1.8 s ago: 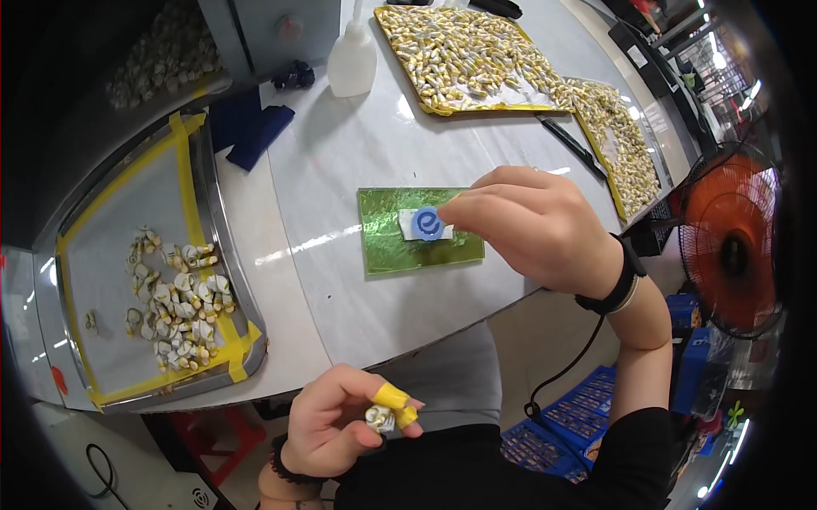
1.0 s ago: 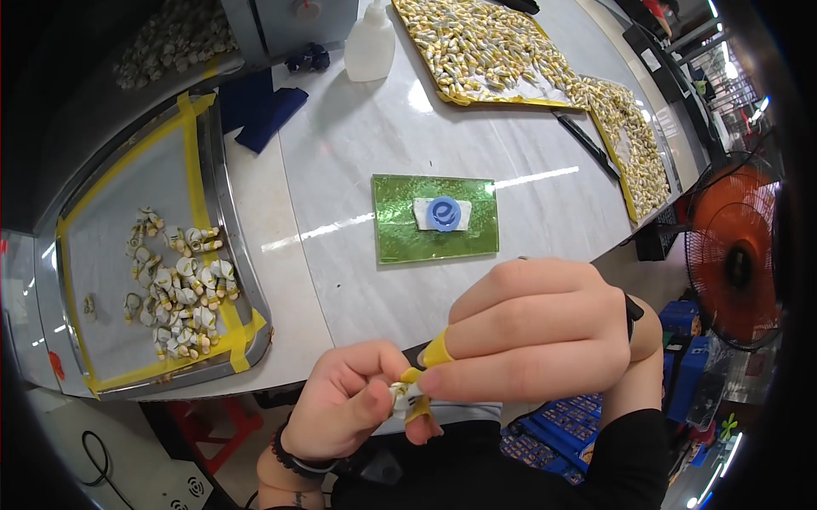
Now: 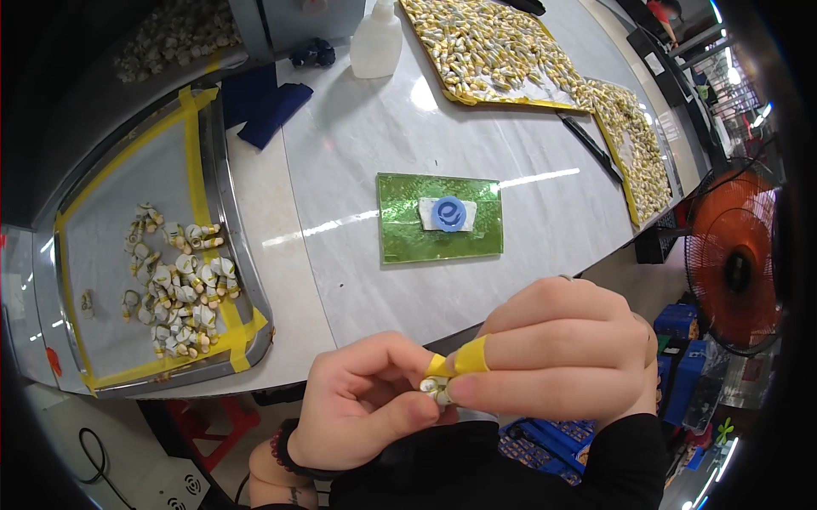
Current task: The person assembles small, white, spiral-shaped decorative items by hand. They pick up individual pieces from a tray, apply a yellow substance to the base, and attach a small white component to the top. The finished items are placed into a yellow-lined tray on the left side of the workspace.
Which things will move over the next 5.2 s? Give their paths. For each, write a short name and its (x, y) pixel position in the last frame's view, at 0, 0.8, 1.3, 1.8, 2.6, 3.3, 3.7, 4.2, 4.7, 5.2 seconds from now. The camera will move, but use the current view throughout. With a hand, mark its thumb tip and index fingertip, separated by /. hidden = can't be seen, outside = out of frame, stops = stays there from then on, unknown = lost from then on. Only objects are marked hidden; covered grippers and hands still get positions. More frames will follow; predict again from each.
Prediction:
white and gold figurine body: (435, 390) (454, 429) (471, 427) (469, 410) (431, 398) (417, 401) (405, 401) (408, 417) (430, 430) (427, 426)
small white and yellow limb piece: hidden (481, 437) (494, 434) (492, 417) (457, 404) (446, 409) (435, 410) (442, 430) (460, 437) (458, 435)
small white and yellow limb piece: hidden hidden hidden hidden hidden (463, 210) (460, 277) (444, 402) stops
left hand: (425, 409)/(441, 372) (475, 440)/(463, 398) (484, 437)/(477, 401) (485, 427)/(471, 382) (453, 411)/(432, 370) (437, 420)/(417, 374) (435, 441)/(394, 371) (435, 431)/(408, 395) (449, 441)/(431, 411) (452, 434)/(422, 401)
right hand: (476, 385)/(465, 385) (510, 422)/(503, 433) (527, 415)/(516, 427) (524, 409)/(526, 411) (638, 119)/(637, 116) (496, 215)/(493, 202) (490, 224)/(487, 212) (475, 382)/(469, 382) (467, 423)/(466, 403) (467, 404)/(469, 390)

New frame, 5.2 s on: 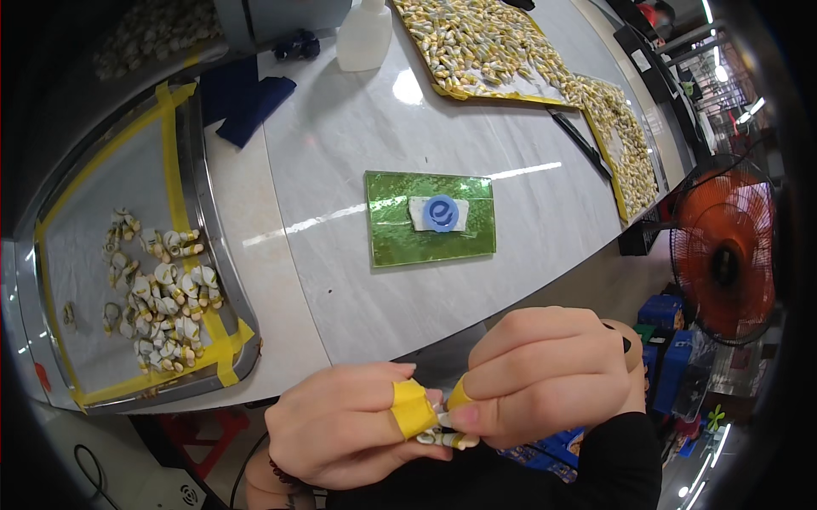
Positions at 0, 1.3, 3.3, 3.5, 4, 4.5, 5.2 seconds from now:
white and gold figurine body: hidden hidden (356, 496) (371, 469) (390, 422) (399, 412) (423, 417)
small white and yellow limb piece: (444, 417) (443, 440) hidden hidden hidden hidden hidden
small white and yellow limb piece: hidden hidden hidden (519, 69) (452, 215) hidden hidden
left hand: (453, 439)/(422, 409) (442, 447)/(434, 422) outside/(348, 475) (379, 488)/(382, 448) (380, 446)/(391, 395) (370, 421)/(405, 392) (404, 412)/(434, 399)
right hand: (469, 410)/(471, 398) (458, 455)/(458, 428) (526, 76)/(525, 66) (528, 74)/(518, 63) (481, 223)/(480, 211) (491, 308)/(478, 295) (451, 396)/(444, 386)

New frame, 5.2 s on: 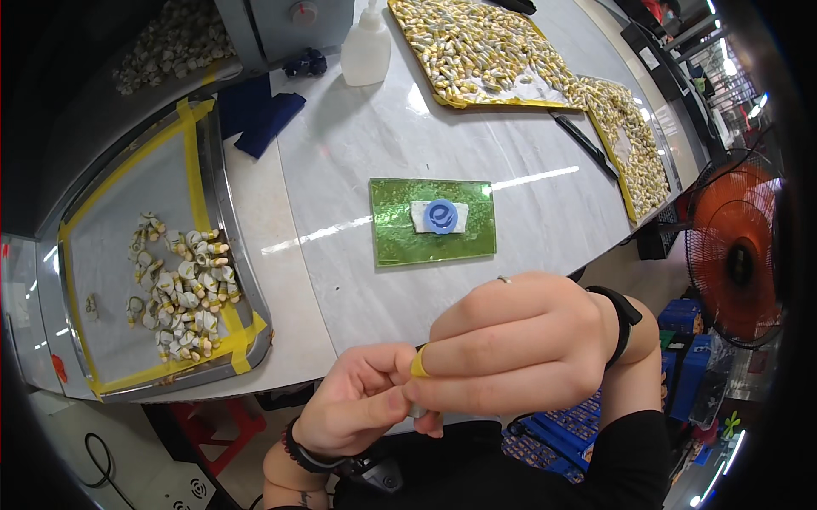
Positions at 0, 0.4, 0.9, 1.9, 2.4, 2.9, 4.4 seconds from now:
white and gold figurine body: (416, 408) (419, 406) (388, 407) (372, 389) (361, 384) (403, 407) (422, 418)
small white and yellow limb piece: hidden (432, 418) (409, 417) (393, 400) (381, 398) (430, 424) (441, 439)
small white and yellow limb piece: hidden hidden hidden (535, 171) (505, 261) (439, 394) (426, 421)
left hand: (397, 400)/(429, 392) (425, 431)/(412, 380) (403, 436)/(389, 379) (384, 408)/(369, 369) (374, 412)/(353, 363) (424, 435)/(390, 391) (426, 433)/(418, 406)
right hand: (442, 387)/(432, 375) (473, 400)/(460, 396) (661, 156)/(667, 141) (550, 168)/(542, 145) (488, 237)/(470, 222) (460, 388)/(461, 378) (449, 433)/(442, 420)

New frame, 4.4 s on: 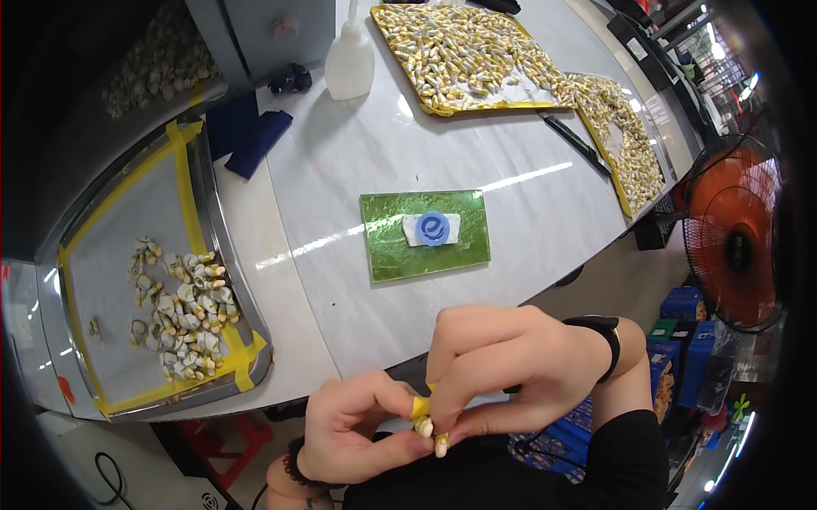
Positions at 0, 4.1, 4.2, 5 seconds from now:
left hand: (427, 440)/(418, 414) (163, 105)/(155, 89) (164, 104)/(155, 88) (264, 445)/(252, 406)

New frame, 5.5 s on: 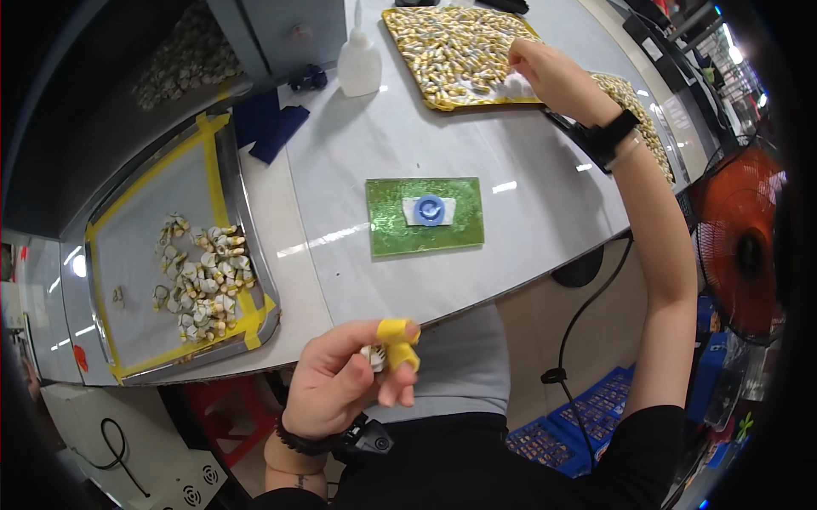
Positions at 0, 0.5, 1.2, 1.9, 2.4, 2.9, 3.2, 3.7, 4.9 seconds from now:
white and gold figurine body: (374, 358) (362, 358) (386, 376) (403, 384) (405, 379) (360, 365) (342, 343) (341, 330) (353, 350)
small white and yellow limb piece: hidden (440, 211) (402, 350) (411, 372) (418, 387) (379, 375) (360, 350) (360, 336) (378, 356)
left hand: (343, 365)/(403, 332) (337, 365)/(378, 341) (351, 370)/(402, 366) (378, 369)/(411, 366) (419, 405)/(400, 354) (381, 382)/(355, 345) (347, 365)/(337, 327) (335, 346)/(346, 305) (366, 378)/(346, 327)
right hand: (514, 65)/(512, 60) (481, 218)/(461, 206) (429, 327)/(417, 325) (425, 346)/(413, 345) (450, 380)/(434, 386) (644, 113)/(641, 99) (617, 124)/(615, 116) (622, 116)/(623, 113) (489, 209)/(473, 201)

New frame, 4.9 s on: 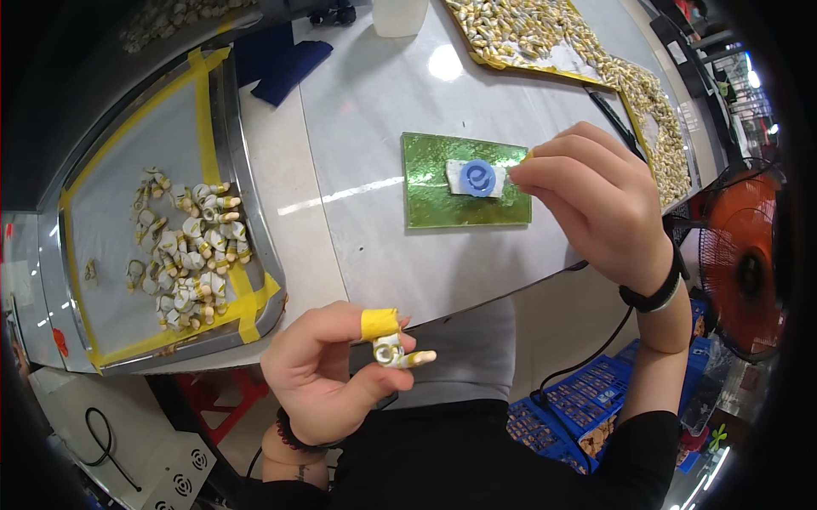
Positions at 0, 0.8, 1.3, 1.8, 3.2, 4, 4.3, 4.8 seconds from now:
white and gold figurine body: (388, 351) (423, 399) (438, 406) (452, 421) (460, 398) hidden hidden hidden
small white and yellow limb piece: (420, 358) (456, 411) (470, 417) (481, 431) (479, 423) hidden hidden hidden
small white and yellow limb piece: (509, 171) (481, 374) (459, 393) (470, 407) (470, 406) hidden hidden hidden
left hand: (412, 391)/(373, 317) (444, 421)/(423, 372) (474, 444)/(438, 381) (472, 430)/(454, 398) (468, 422)/(458, 383) (148, 46)/(149, 22) (133, 39)/(139, 29) (375, 424)/(420, 408)
right hand: (546, 185)/(536, 174) (500, 346)/(510, 344) (481, 391)/(482, 381) (486, 399)/(488, 393) (474, 408)/(480, 387) (577, 336)/(592, 318) (642, 283)/(650, 274) (553, 45)/(549, 35)

